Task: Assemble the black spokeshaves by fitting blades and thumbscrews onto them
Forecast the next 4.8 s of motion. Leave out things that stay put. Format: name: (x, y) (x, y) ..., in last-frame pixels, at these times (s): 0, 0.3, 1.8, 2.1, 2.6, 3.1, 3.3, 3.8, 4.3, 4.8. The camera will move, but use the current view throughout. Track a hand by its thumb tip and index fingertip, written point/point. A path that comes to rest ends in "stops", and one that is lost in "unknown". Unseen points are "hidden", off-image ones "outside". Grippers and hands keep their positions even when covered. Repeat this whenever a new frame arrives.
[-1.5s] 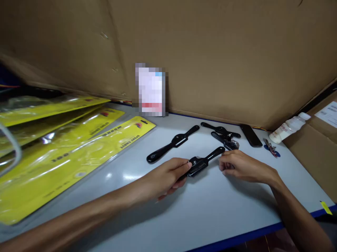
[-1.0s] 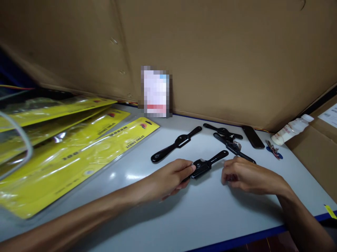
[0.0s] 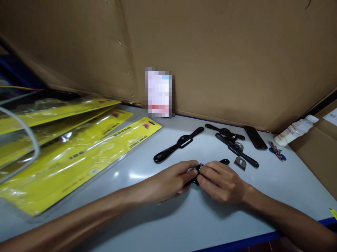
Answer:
black spokeshave: (197, 174) (198, 177) (194, 164) (192, 171) (193, 171) (193, 172) (192, 171) (195, 170) (194, 171) (195, 174)
small silver thumbscrew: (200, 169) hidden (195, 161) (191, 165) (192, 165) (193, 165) (194, 164) (195, 164) (194, 166) (193, 168)
left hand: (203, 171)/(198, 178) (204, 174)/(196, 180) (195, 164)/(192, 170) (197, 165)/(190, 174) (195, 164)/(188, 173) (195, 167)/(189, 177) (196, 166)/(191, 176) (200, 164)/(191, 173) (199, 163)/(189, 173) (195, 172)/(192, 178)
right hand: (201, 179)/(199, 183) (206, 180)/(197, 189) (195, 160)/(199, 162) (194, 164)/(194, 169) (198, 166)/(193, 170) (193, 164)/(194, 168) (194, 163)/(197, 165) (196, 161)/(200, 168) (196, 171)/(198, 173) (195, 165)/(197, 171)

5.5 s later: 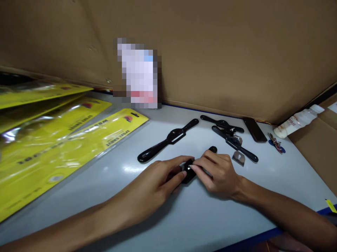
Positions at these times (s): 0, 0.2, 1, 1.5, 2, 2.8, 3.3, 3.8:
right hand: (193, 167)/(192, 169) (191, 173)/(188, 175) (193, 169)/(188, 170) (192, 167)/(196, 172) (194, 166)/(191, 167) (202, 169)/(190, 177) (202, 169)/(189, 176) (205, 164)/(191, 169)

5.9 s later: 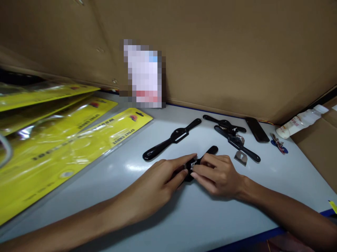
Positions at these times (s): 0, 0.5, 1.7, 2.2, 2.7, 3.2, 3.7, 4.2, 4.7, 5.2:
right hand: (194, 171)/(195, 173) (195, 167)/(197, 169) (198, 164)/(194, 165) (195, 173)/(189, 169) (197, 166)/(198, 172) (194, 173)/(195, 175) (196, 167)/(193, 166) (195, 166)/(197, 170) (194, 174)/(199, 179) (195, 170)/(190, 167)

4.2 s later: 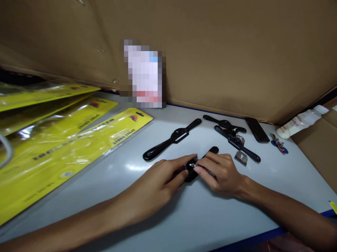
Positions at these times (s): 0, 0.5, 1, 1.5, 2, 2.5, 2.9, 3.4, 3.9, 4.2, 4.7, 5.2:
right hand: (196, 167)/(197, 170) (194, 175)/(199, 180) (195, 170)/(190, 167) (195, 172)/(189, 168) (194, 174)/(195, 175) (196, 169)/(198, 174) (195, 176)/(191, 174) (197, 167)/(194, 166) (194, 177)/(194, 176) (195, 171)/(197, 175) (195, 173)/(190, 169) (197, 166)/(197, 169)

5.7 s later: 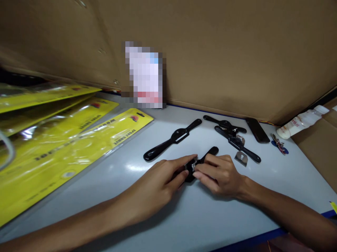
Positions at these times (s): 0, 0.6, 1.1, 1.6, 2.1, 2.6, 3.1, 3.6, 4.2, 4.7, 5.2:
black spokeshave: (191, 171) (191, 170) (191, 170) (192, 170) (191, 170) (191, 171) (192, 171) (191, 170) (191, 170) (192, 170) (191, 138)
small silver thumbscrew: (194, 166) (192, 163) (193, 164) (194, 165) (193, 164) (194, 164) (194, 165) (193, 164) (193, 166) (192, 164) (190, 134)
left hand: (192, 168)/(203, 161) (192, 168)/(202, 159) (192, 168)/(203, 159) (191, 169)/(202, 161) (192, 170)/(203, 164) (192, 169)/(203, 163) (191, 169)/(202, 163) (192, 169)/(203, 163) (192, 169)/(203, 160) (191, 168)/(202, 161) (184, 159)/(188, 128)
right hand: (195, 172)/(197, 175) (195, 173)/(189, 170) (194, 173)/(193, 173) (198, 164)/(196, 167) (194, 175)/(189, 171) (197, 171)/(189, 168) (198, 165)/(194, 166) (195, 173)/(193, 173) (196, 170)/(197, 172) (195, 179)/(190, 171) (218, 138)/(216, 141)

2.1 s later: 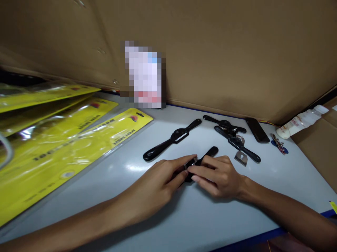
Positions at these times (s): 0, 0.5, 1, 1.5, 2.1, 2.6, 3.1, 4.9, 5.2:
black spokeshave: (191, 170) (191, 171) (192, 171) (191, 170) (191, 171) (192, 170) (190, 138) (195, 136) (195, 136)
black spokeshave: (180, 135) (180, 135) (180, 135) (180, 135) (180, 135) (180, 135) (180, 135) (188, 144) (201, 165)
small silver thumbscrew: (193, 164) (194, 164) (194, 165) (193, 164) (193, 166) (192, 164) (190, 134) hidden (194, 132)
left hand: (192, 170)/(203, 164) (191, 169)/(202, 163) (191, 169)/(202, 163) (192, 169)/(203, 163) (192, 170)/(203, 160) (191, 168)/(201, 161) (184, 159)/(188, 128) (193, 152)/(183, 164) (206, 173)/(187, 180)
right hand: (194, 175)/(188, 171) (196, 171)/(188, 168) (198, 165)/(194, 166) (195, 173)/(192, 173) (196, 170)/(197, 172) (195, 179)/(190, 171) (218, 138)/(216, 141) (223, 245)/(223, 237) (246, 148)/(251, 149)

